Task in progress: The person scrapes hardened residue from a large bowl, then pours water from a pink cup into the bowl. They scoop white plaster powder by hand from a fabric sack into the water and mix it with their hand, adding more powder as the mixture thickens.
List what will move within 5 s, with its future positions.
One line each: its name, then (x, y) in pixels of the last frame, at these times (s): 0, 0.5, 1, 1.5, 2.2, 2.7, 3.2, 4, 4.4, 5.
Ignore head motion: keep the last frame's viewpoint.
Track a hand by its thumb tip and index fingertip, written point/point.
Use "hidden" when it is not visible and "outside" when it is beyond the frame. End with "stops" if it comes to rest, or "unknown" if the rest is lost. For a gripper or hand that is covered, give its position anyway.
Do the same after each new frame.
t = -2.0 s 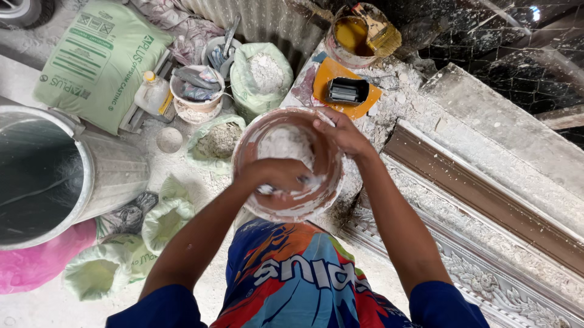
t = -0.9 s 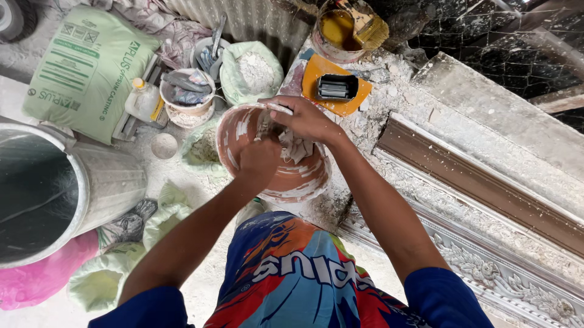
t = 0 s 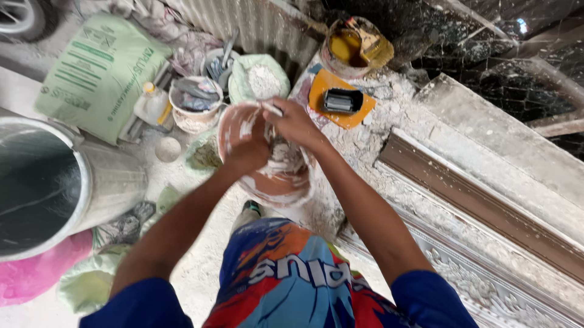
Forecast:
terracotta-colored plastic bowl: (266, 155) (265, 155) (265, 162) (263, 159) (262, 153) (264, 146) (260, 148) (262, 141) (262, 146) (260, 145)
left hand: (260, 146)/(257, 148) (258, 143)/(252, 143) (266, 158)/(261, 157) (271, 174)/(271, 173) (276, 162)/(273, 163) (276, 166)/(273, 163) (263, 158)/(262, 160) (254, 170)/(258, 161) (223, 170)/(226, 158) (222, 181)/(231, 165)
right hand: (267, 112)/(263, 106) (262, 114)/(259, 105) (258, 121)/(254, 111) (257, 117)/(256, 108) (258, 115)/(257, 108) (265, 107)/(265, 99) (257, 108)/(255, 100) (275, 102)/(276, 92) (272, 110)/(270, 101) (269, 110)/(267, 100)

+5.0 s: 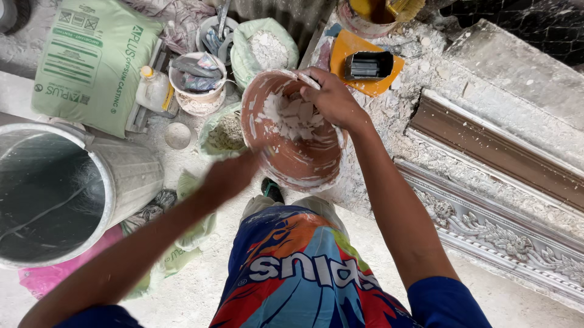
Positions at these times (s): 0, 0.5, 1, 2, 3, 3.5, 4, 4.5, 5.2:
terracotta-colored plastic bowl: (293, 130) (300, 135) (305, 128) (319, 137) (316, 120) (311, 128) (312, 132) (306, 133) (324, 123)
metal scraper with purple and yellow handle: (266, 150) (263, 96) (313, 176) (330, 179) (360, 128) (340, 140) (329, 166) (319, 128) (333, 132)
left hand: (256, 172)/(262, 154) (224, 98)/(259, 87) (312, 203)/(300, 177) (328, 197)/(321, 181) (328, 149)/(339, 120) (310, 153)/(337, 139) (305, 163)/(328, 160) (313, 151)/(320, 131) (326, 142)/(323, 141)
right hand: (300, 90)/(295, 78) (302, 97)/(292, 83) (333, 89)/(328, 83) (365, 111)/(362, 95) (378, 93)/(362, 88) (365, 87)/(350, 78) (359, 92)/(348, 84) (346, 111)/(345, 91) (373, 104)/(368, 79)

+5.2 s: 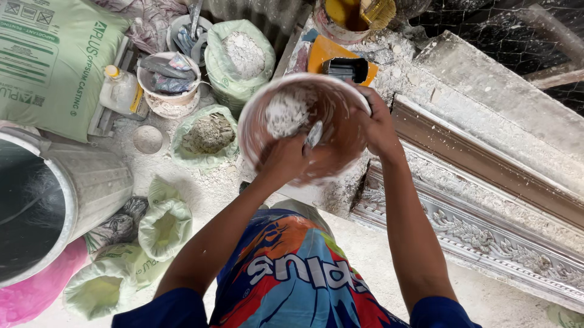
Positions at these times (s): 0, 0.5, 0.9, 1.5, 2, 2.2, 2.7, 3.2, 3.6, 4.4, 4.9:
terracotta-colored plastic bowl: (304, 128) (297, 136) (298, 132) (288, 132) (288, 130) (284, 133) (292, 120) (315, 136) (312, 148) (304, 154) (302, 152)
metal scraper with purple and yellow handle: (313, 137) (329, 157) (301, 169) (292, 173) (291, 163) (291, 158) (304, 155) (319, 152) (312, 142) (309, 203) (309, 179)
left hand: (306, 147)/(303, 146) (325, 130)/(324, 123) (321, 141)/(319, 137) (313, 147)/(312, 143) (302, 149)/(298, 144) (316, 133)/(316, 125) (312, 142)/(301, 130) (337, 133)/(335, 136) (325, 131)/(334, 132) (337, 177)/(329, 190) (306, 189)/(299, 188)
right hand: (351, 110)/(346, 86) (328, 118)/(323, 92) (332, 112)/(327, 87) (313, 110)/(308, 83) (311, 105)/(307, 79) (300, 110)/(294, 81) (316, 88)/(316, 69) (351, 119)/(356, 94) (354, 138)/(339, 99) (332, 132)/(322, 104) (330, 127)/(321, 101)

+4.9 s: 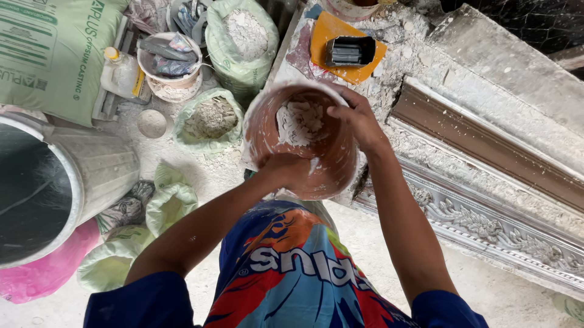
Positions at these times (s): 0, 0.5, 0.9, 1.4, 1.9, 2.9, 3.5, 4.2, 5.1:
terracotta-colored plastic bowl: (301, 139) (283, 134) (277, 134) (276, 133) (282, 133) (365, 151) (236, 158) (197, 93) (324, 116)
metal scraper with purple and yellow handle: (310, 167) hidden hidden hidden hidden (313, 54) stops
left hand: (307, 177)/(301, 175) (289, 124)/(288, 123) (277, 125)/(276, 120) (267, 118)/(264, 113) (255, 125)/(257, 118) (317, 77)/(310, 45) (172, 167)/(202, 153) (165, 159)/(102, 125) (261, 72)/(281, 71)
right hand: (331, 113)/(322, 85) (302, 96)/(297, 80) (293, 96)/(288, 82) (290, 93)/(279, 80) (307, 105)/(294, 84) (418, 163)/(403, 156) (310, 101)/(285, 109) (238, 95)/(214, 91) (382, 118)/(373, 107)

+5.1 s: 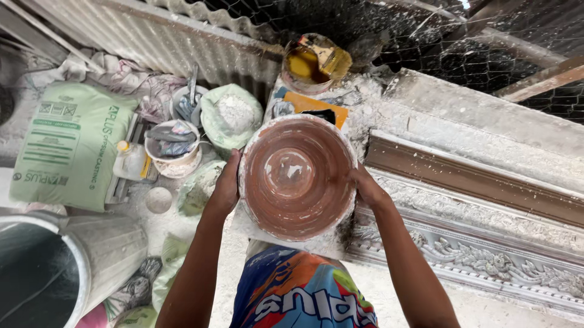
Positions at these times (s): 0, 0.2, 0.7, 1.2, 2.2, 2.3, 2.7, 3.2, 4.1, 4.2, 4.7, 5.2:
terracotta-colored plastic bowl: (297, 177) (321, 173) (359, 189) (339, 187) (338, 188) (342, 183) (303, 178) (260, 181) (267, 180) (256, 181) (249, 177) (241, 178)
metal scraper with purple and yellow handle: (282, 110) (282, 110) (298, 108) (306, 110) stops
wide paintbrush with yellow bristles: (327, 57) (327, 57) (327, 57) (327, 57) (296, 48) (287, 42) (254, 144) hidden hidden hidden (258, 211) (252, 187)
left hand: (233, 151)/(253, 146) (268, 140)/(272, 136) (286, 126)/(280, 112) (332, 37)/(300, 35) (305, 42)/(303, 35) (292, 33)/(285, 19) (273, 147)/(278, 135) (272, 185)/(272, 176) (270, 186)/(264, 181) (273, 178)/(271, 174) (263, 205)/(260, 194) (263, 172)/(260, 171)
right hand: (351, 171)/(342, 161) (368, 175)/(361, 165) (405, 189)/(389, 186) (384, 177)/(377, 166) (386, 176)/(379, 176) (386, 179)/(378, 176) (344, 200)/(344, 190) (295, 218)/(306, 183) (297, 220)/(313, 174) (287, 223)/(301, 181) (279, 216)/(298, 178) (278, 216)/(287, 175)

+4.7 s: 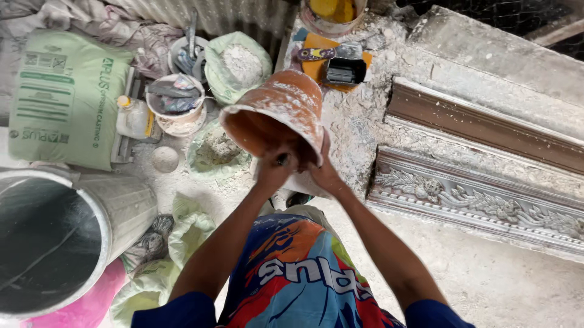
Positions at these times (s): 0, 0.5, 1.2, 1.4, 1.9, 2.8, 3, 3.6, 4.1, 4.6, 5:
terracotta-colored plastic bowl: (276, 122) (269, 122) (278, 131) (264, 129) (277, 130) (286, 135) (283, 136) (291, 139) (287, 138) (291, 140) (290, 156)
wide paintbrush with yellow bristles: (284, 159) (275, 136) (282, 138) (270, 138) (279, 144) (296, 154) (294, 159) (286, 172) (295, 160) (295, 170) (315, 150)
left hand: (291, 151)/(288, 139) (289, 117)/(284, 118) (279, 149)/(272, 149) (283, 129)/(279, 122) (287, 159)/(286, 152) (308, 145)/(308, 132) (290, 151)/(286, 140) (300, 171)/(297, 167) (311, 153)/(308, 150) (316, 179)/(314, 162) (311, 141)/(312, 140)
right hand: (307, 163)/(328, 123) (307, 161)/(317, 119) (315, 167)/(322, 118) (296, 170)/(311, 128) (297, 168)/(297, 148) (310, 179)/(317, 155) (313, 179)/(328, 149) (314, 185)/(317, 161) (309, 188)/(335, 157) (325, 178)/(339, 148) (314, 129)/(313, 106)

